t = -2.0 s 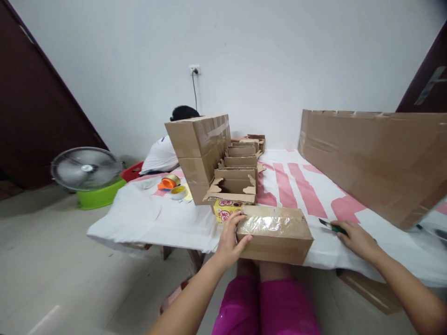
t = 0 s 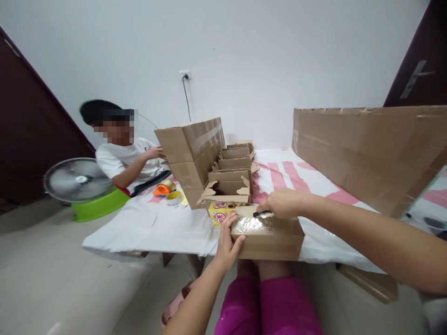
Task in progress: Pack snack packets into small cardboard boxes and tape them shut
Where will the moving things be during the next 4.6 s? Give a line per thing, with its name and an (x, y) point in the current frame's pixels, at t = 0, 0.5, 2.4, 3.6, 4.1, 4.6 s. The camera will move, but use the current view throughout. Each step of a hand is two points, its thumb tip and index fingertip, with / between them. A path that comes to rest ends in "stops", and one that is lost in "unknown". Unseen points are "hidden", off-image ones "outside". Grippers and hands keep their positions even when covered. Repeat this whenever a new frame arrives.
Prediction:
green utility knife: (275, 209) (280, 208) (344, 238) (348, 243) stops
left hand: (242, 234)/(236, 218) (242, 235)/(237, 218) (242, 235)/(235, 218) (242, 235)/(243, 225) stops
right hand: (275, 211)/(260, 214) (278, 212)/(266, 215) (337, 234)/(323, 227) (263, 231)/(263, 235) (269, 213)/(269, 218) (276, 201)/(278, 205)

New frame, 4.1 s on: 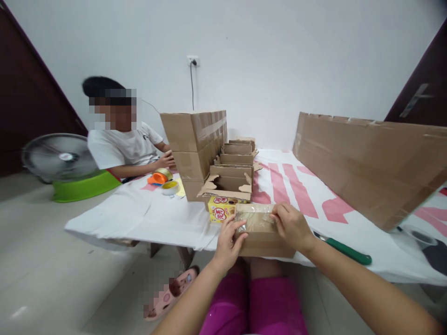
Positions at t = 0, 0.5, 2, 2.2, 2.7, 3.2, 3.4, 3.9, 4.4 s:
small taped cardboard box: (264, 231) (267, 231) (269, 231) (270, 231) (269, 232) (273, 233) (277, 230) (276, 237) (277, 235)
left hand: (243, 233)/(245, 223) (244, 233)/(245, 223) (242, 242)/(246, 239) (250, 258)/(246, 239) (242, 242)/(229, 225) (252, 263)/(229, 214) (257, 266)/(231, 216) (240, 235)/(240, 225) (244, 233)/(244, 226)
right hand: (274, 213)/(273, 218) (281, 202)/(282, 207) (303, 332)/(292, 324) (309, 294)/(302, 294) (283, 223)/(278, 208) (278, 202)/(283, 206) (281, 200)/(281, 199) (272, 234)/(269, 232) (271, 232)/(268, 232)

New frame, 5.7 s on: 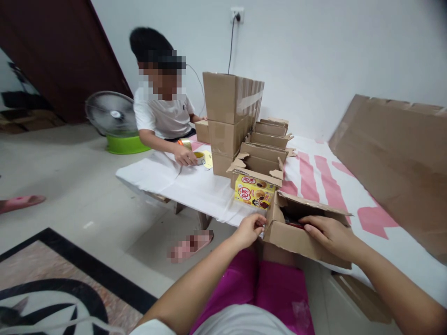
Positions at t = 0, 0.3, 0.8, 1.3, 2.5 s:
small taped cardboard box: (307, 231) (307, 230) (308, 230) (309, 231) (321, 230)
red snack packet: (295, 224) (295, 224) (295, 224) hidden (347, 212)
left hand: (262, 230)/(266, 224) (260, 228)/(264, 222) (230, 205)/(235, 202) (214, 166)/(210, 164) (290, 227)/(298, 200)
right hand: (305, 225)/(298, 223) (305, 225)/(297, 223) (305, 224)/(298, 223) (305, 224)/(297, 223) (351, 202)/(342, 200)

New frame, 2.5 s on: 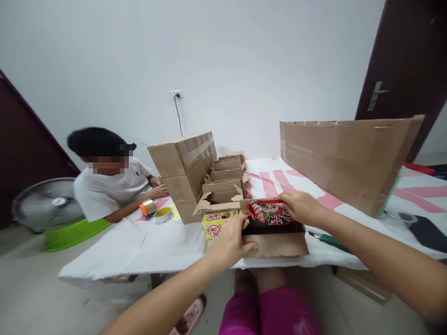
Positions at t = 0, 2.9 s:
small taped cardboard box: (272, 234) (223, 237)
red snack packet: (269, 213) (242, 264)
left hand: (252, 244)/(249, 218) (208, 263)/(201, 264)
right hand: (282, 203)/(279, 203) (250, 272)/(252, 250)

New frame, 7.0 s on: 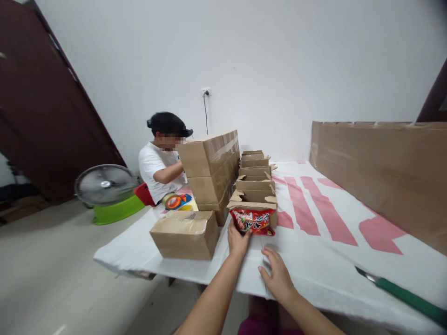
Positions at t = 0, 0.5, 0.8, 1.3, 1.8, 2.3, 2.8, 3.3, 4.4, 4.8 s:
green utility knife: (403, 294) (403, 294) (403, 294) (403, 294) (404, 293) (401, 289) (360, 226) (303, 227) (345, 235) (379, 275)
small taped cardboard box: (185, 234) (185, 234) (185, 234) (262, 259) (295, 261) (293, 259) (293, 260) (291, 264) (291, 260) (291, 259)
left hand: (248, 228)/(233, 216) (193, 255)/(184, 239) (146, 226)/(154, 227) (228, 260)/(223, 244) (264, 253)/(258, 240) (257, 245)/(260, 242) (256, 243)/(260, 233) (256, 244)/(259, 233) stops
right hand: (263, 266)/(260, 252) (257, 267)/(254, 255) (213, 264)/(217, 237) (290, 271)/(290, 245) (370, 277)/(364, 267) (377, 280)/(362, 268) (347, 224)/(329, 215) (276, 242)/(277, 242) (335, 238)/(335, 242) (354, 269)/(352, 265)

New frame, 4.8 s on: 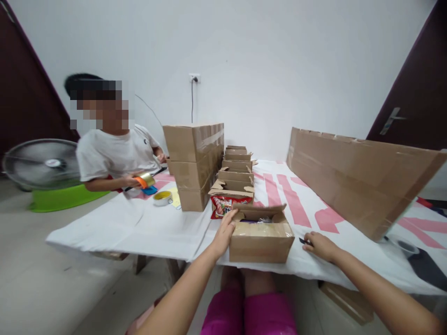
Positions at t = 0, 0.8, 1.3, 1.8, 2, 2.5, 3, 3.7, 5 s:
green utility knife: (321, 247) hidden hidden hidden hidden (327, 254) stops
small taped cardboard box: (261, 235) (259, 237) (261, 239) (260, 239) (261, 238) (264, 240) (272, 237) (264, 236) (267, 236)
left hand: (233, 222)/(237, 212) (236, 222)/(239, 216) (255, 220)/(257, 221) (258, 220)/(260, 222) (258, 221)/(260, 222) (257, 221)/(259, 224) (259, 229)/(259, 231) (251, 253)/(261, 239) (245, 251)/(239, 236)
right hand: (305, 243)/(305, 241) (268, 217)/(263, 220) (268, 217)/(264, 215) (269, 221)/(264, 225) (272, 225)/(268, 229) (295, 254)/(287, 257) outside (302, 293)/(296, 289) (279, 236)/(277, 230)

